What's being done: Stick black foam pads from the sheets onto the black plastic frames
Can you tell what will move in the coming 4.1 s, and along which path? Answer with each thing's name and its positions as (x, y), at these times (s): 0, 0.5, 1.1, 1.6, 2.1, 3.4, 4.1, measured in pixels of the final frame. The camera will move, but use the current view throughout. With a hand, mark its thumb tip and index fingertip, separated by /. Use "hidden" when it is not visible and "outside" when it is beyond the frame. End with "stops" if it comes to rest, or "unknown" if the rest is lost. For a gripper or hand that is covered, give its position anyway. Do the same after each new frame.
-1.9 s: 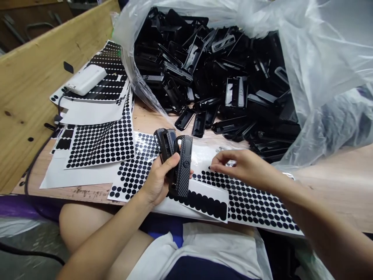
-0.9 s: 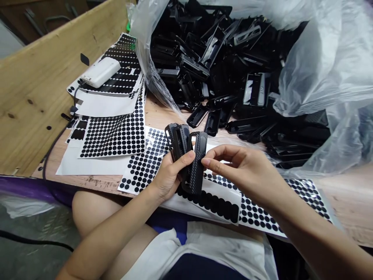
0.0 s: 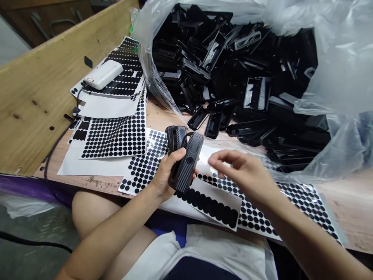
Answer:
black plastic frame: (213, 125) (213, 125) (213, 125) (213, 125) (213, 125) (213, 125) (222, 132)
left hand: (186, 147)/(194, 157) (189, 149)/(196, 159) (195, 155)/(198, 160) (195, 155)/(199, 160) (195, 155)/(198, 158) (210, 192)/(212, 189) (186, 161)/(190, 161)
right hand: (204, 161)/(206, 167) (213, 156)/(215, 160) (210, 150)/(214, 154) (207, 148)/(210, 152) (210, 148)/(209, 151) unknown

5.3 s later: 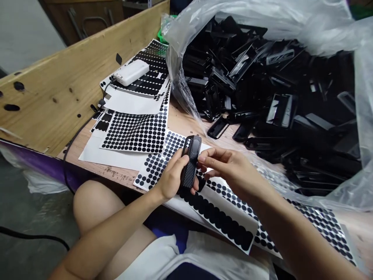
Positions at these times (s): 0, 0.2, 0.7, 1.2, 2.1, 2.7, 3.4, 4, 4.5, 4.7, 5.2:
black plastic frame: (190, 162) (191, 162) (191, 162) (191, 161) (199, 167) (199, 167) (198, 167) (196, 166) (195, 166) (196, 167) (185, 159)
black plastic frame: (218, 128) (218, 128) (218, 128) (218, 128) (218, 128) (218, 128) (218, 128) (218, 128) (218, 128) (218, 128) (225, 130)
left hand: (191, 153)/(194, 157) (192, 153)/(195, 157) (194, 153)/(196, 156) (199, 156)/(196, 158) (204, 161)/(204, 170) (205, 161)/(204, 169) (208, 164)/(204, 169) (207, 164)/(202, 169) (204, 163)/(201, 169) (204, 161)/(200, 169) (196, 152)/(194, 162)
right hand: (198, 158)/(202, 163) (194, 159)/(199, 164) (191, 162)/(198, 163) (201, 157)/(204, 154) (216, 152)/(218, 155) (214, 151)/(217, 155) (214, 150)/(213, 152) (214, 153)/(208, 151) (206, 146)/(200, 150) (201, 152)/(198, 150) (231, 128)/(227, 136)

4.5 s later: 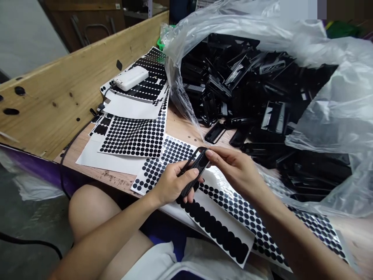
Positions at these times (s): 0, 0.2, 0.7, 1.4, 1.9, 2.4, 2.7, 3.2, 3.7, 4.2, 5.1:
black plastic frame: (193, 171) (194, 172) (184, 164) (184, 158) (181, 160) (176, 158) (176, 159) (179, 158) (178, 158) (180, 159) (184, 160)
black plastic frame: (215, 132) (215, 132) (224, 135) (190, 164) (194, 167) (186, 167) (186, 165) (188, 167) (187, 167) (190, 169) (192, 172)
left hand: (202, 168)/(199, 174) (201, 166)/(198, 174) (194, 157)/(192, 167) (179, 147)/(197, 159) (183, 152)/(195, 167) (183, 153)/(192, 165) (184, 151)/(193, 166) (189, 153)/(194, 164) (188, 153)/(194, 164) (192, 154)/(193, 167) (193, 159)/(194, 177)
right hand: (203, 152)/(198, 155) (198, 158)/(196, 155) (227, 134)/(224, 141) (209, 149)/(206, 155) (193, 177)/(196, 180) (199, 159)/(199, 163) (198, 158)/(203, 162) (191, 163)/(195, 170) (186, 166)/(194, 170) (201, 165)/(203, 165) (205, 155)/(207, 158)

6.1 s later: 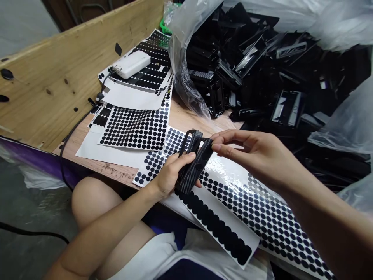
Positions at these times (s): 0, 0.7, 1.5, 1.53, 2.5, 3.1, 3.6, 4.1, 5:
black plastic frame: (188, 153) (187, 154) (187, 153) (187, 153) (187, 157) (177, 151) (173, 151) (174, 150) (177, 150)
black plastic frame: (195, 166) (195, 167) (194, 167) (194, 167) (195, 169) (187, 156) (183, 154) (183, 153) (187, 154)
black plastic frame: hidden hidden hidden hidden hidden (248, 137) (209, 172) (193, 158) (198, 159)
left hand: (198, 151)/(199, 168) (198, 152)/(198, 169) (199, 152)/(199, 170) (199, 152)/(199, 170) (208, 158)/(198, 165) (194, 145)/(193, 154) (186, 141)/(191, 153) (196, 147)/(197, 150) (199, 152)/(198, 150)
right hand: (208, 147)/(211, 149) (211, 146)/(213, 151) (206, 148)/(210, 150) (206, 148)/(210, 149) (227, 127)/(221, 131) (285, 122)/(257, 134) (214, 181)/(209, 169) (204, 146)/(201, 147) (203, 156)/(207, 162)

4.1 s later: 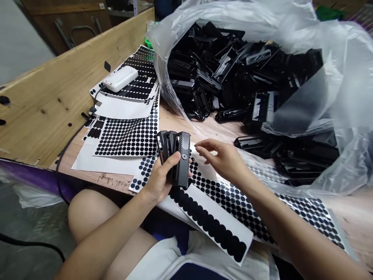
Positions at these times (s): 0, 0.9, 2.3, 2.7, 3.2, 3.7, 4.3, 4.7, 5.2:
black plastic frame: (164, 155) (167, 154) (167, 155) (172, 155) stops
black plastic frame: (183, 160) (187, 161) (183, 161) (185, 167) stops
left hand: (182, 150)/(186, 153) (185, 154)/(187, 152) (181, 152)/(186, 160) (184, 158)/(190, 164) (185, 159)/(190, 164) (187, 160)/(189, 163) (186, 159)/(190, 164) (185, 159)/(189, 166) (183, 157)/(188, 168)
right hand: (193, 149)/(191, 150) (187, 158)/(193, 162) (198, 185)/(196, 189) (199, 148)/(201, 151) (195, 152)/(199, 153) (192, 152)/(199, 154) (197, 150)/(195, 152) (198, 147)/(195, 140) (186, 153)/(190, 147)

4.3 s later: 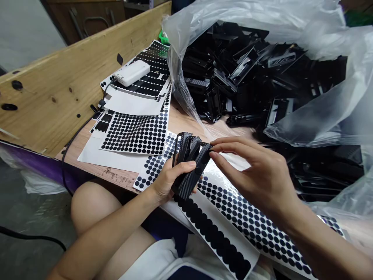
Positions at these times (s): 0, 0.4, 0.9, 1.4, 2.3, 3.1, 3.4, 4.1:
black plastic frame: (181, 156) (181, 157) (181, 157) (347, 261) hidden hidden hidden hidden
black plastic frame: (188, 161) (188, 161) (188, 162) (351, 266) hidden hidden hidden hidden
black plastic frame: (194, 170) (195, 172) (194, 171) (357, 272) hidden hidden hidden hidden
black plastic frame: (263, 149) (263, 149) (263, 149) (263, 149) (254, 139) (216, 138) (214, 138) hidden
left hand: (198, 161)/(199, 167) (197, 161)/(199, 168) (194, 159)/(197, 170) (227, 192)/(219, 174) (213, 173)/(211, 175) (217, 183)/(213, 183) (221, 187)/(213, 184) (221, 191)/(212, 186)
right hand: (211, 153)/(208, 155) (211, 150)/(207, 142) (198, 155)/(201, 148) outside/(309, 229) (269, 149)/(258, 139) (233, 142)/(233, 137) (228, 141)/(232, 136) unknown

